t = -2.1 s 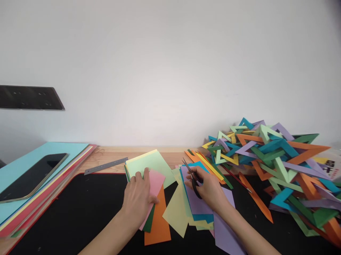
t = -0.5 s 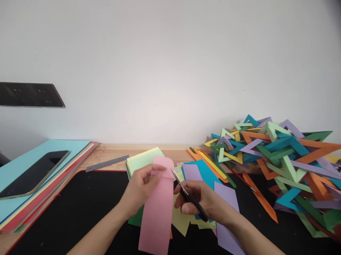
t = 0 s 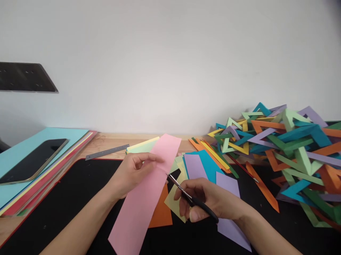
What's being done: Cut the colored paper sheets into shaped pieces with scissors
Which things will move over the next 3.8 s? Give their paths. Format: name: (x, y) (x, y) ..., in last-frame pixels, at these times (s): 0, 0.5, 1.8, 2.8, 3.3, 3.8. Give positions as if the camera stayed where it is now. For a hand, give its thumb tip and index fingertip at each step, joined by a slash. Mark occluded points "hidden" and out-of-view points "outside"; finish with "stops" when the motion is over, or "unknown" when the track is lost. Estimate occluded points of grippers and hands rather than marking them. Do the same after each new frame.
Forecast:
pink paper sheet: (145, 197) (146, 208) stops
left hand: (157, 163)/(163, 163) (167, 171)/(171, 172) (167, 184)/(174, 175) stops
right hand: (190, 222)/(177, 202) (190, 219)/(179, 204) (194, 234)/(183, 210) (190, 227)/(184, 212) stops

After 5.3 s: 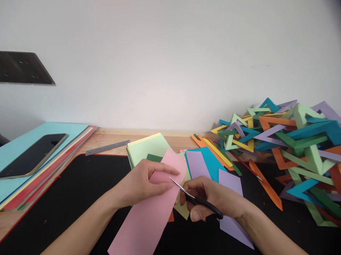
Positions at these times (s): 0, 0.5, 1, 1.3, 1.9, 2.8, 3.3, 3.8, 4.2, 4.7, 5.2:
pink paper sheet: (149, 208) (148, 208) (149, 208) (151, 211) (152, 211) (153, 211) (157, 215) stops
left hand: (172, 184)/(181, 174) (172, 186)/(180, 174) (171, 186)/(180, 174) (175, 190)/(182, 178) (175, 190)/(182, 178) (175, 191)/(183, 179) (178, 194)/(187, 182) (178, 194)/(186, 180) (179, 195)/(187, 181) (177, 193)/(185, 176) (178, 194)/(187, 176)
right hand: (190, 222)/(181, 206) (191, 223)/(182, 206) (189, 220)/(182, 206) (193, 226)/(185, 209) (190, 224)/(180, 208) (188, 221)/(179, 207) (190, 225)/(184, 212) (190, 224)/(177, 210) (189, 223)/(180, 214) stops

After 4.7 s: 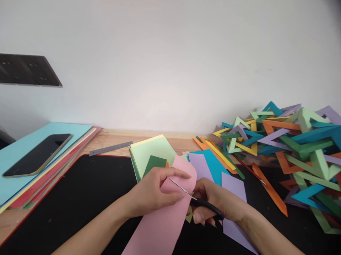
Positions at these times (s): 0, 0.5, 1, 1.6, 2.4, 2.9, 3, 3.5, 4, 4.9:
black-handled scissors: (196, 200) (195, 200) (196, 201) (197, 202) (213, 193) (208, 173) (212, 167) (208, 165) (203, 174) (217, 166)
pink paper sheet: (161, 215) (162, 216) (164, 219) (163, 217) (182, 210) (195, 203) (198, 194) (206, 189) (209, 200) (209, 200)
dark green paper sheet: (155, 163) (155, 163) (155, 163) (155, 163) (155, 163) (155, 163) (155, 163) (152, 183) (162, 177) (175, 189)
left hand: (181, 195)/(189, 178) (182, 196)/(191, 178) (184, 200)/(193, 181) (188, 199)/(189, 177) (183, 172)/(194, 175) (182, 169)/(177, 149) (175, 167)/(171, 150) (161, 184)/(152, 154) (167, 162)/(159, 149) (171, 168)/(176, 147)
right hand: (192, 226)/(184, 216) (193, 229)/(184, 217) (195, 227)/(190, 220) (193, 230)/(189, 218) (198, 222)/(188, 175) (188, 173)/(189, 169) (193, 166)/(195, 165) (197, 163)/(198, 154) (188, 179)/(187, 168) (204, 158)/(207, 162)

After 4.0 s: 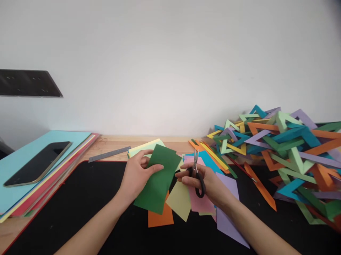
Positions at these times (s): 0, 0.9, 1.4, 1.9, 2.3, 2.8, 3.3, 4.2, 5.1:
black-handled scissors: (197, 174) (209, 166) (204, 170) (200, 173) (202, 172) (197, 179) (194, 188) (193, 199) (195, 200)
dark green paper sheet: (159, 179) (171, 189) (175, 195) (169, 166) (165, 163) (165, 177) (174, 190) (160, 183) (156, 198)
left hand: (163, 164)/(155, 153) (167, 171)/(171, 150) (157, 176)/(188, 168) (166, 161)/(170, 165) (165, 157)/(153, 145) (157, 152)/(152, 146) (171, 165)/(176, 158) (168, 167)/(168, 166) (169, 174)/(170, 175)
right hand: (182, 179)/(182, 170) (197, 160)/(200, 164) unknown

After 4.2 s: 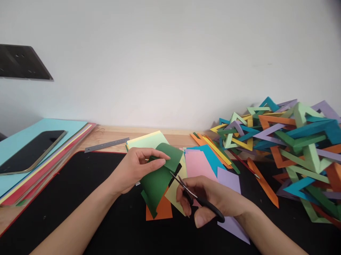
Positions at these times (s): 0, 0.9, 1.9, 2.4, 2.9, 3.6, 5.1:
dark green paper sheet: (159, 178) (154, 193) (154, 193) (153, 194) (150, 197) (148, 199) (148, 206)
left hand: (168, 161)/(168, 160) (169, 168)/(170, 169) (171, 171)/(172, 172) (170, 170)/(173, 172) (170, 171)/(173, 172) (174, 187)/(177, 175) (175, 189)/(180, 175)
right hand: (198, 237)/(181, 204) (190, 223)/(181, 204) (189, 224)/(180, 206) (189, 223)/(182, 209) (188, 222)/(182, 209) (187, 221)/(182, 211) (185, 220)/(181, 209)

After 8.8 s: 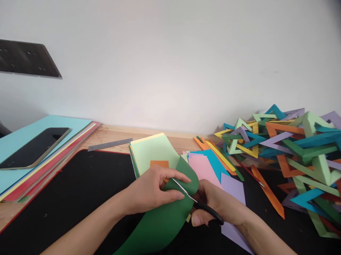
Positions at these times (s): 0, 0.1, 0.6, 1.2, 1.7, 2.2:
black-handled scissors: (198, 203) (198, 203) (197, 203) (197, 202) (197, 202) (198, 186)
dark green paper sheet: (161, 215) (161, 215) (161, 215) (161, 214) (161, 214) (153, 201)
left hand: (185, 197)/(191, 187) (185, 196)/(191, 186) (185, 197)/(190, 186) (184, 197)/(190, 186) (184, 197)/(191, 186) (179, 171)/(177, 170)
right hand: (192, 228)/(182, 213) (193, 230)/(184, 215) (192, 233)/(187, 217) (193, 233)/(189, 219) (189, 228)/(194, 221) (188, 201)/(188, 189)

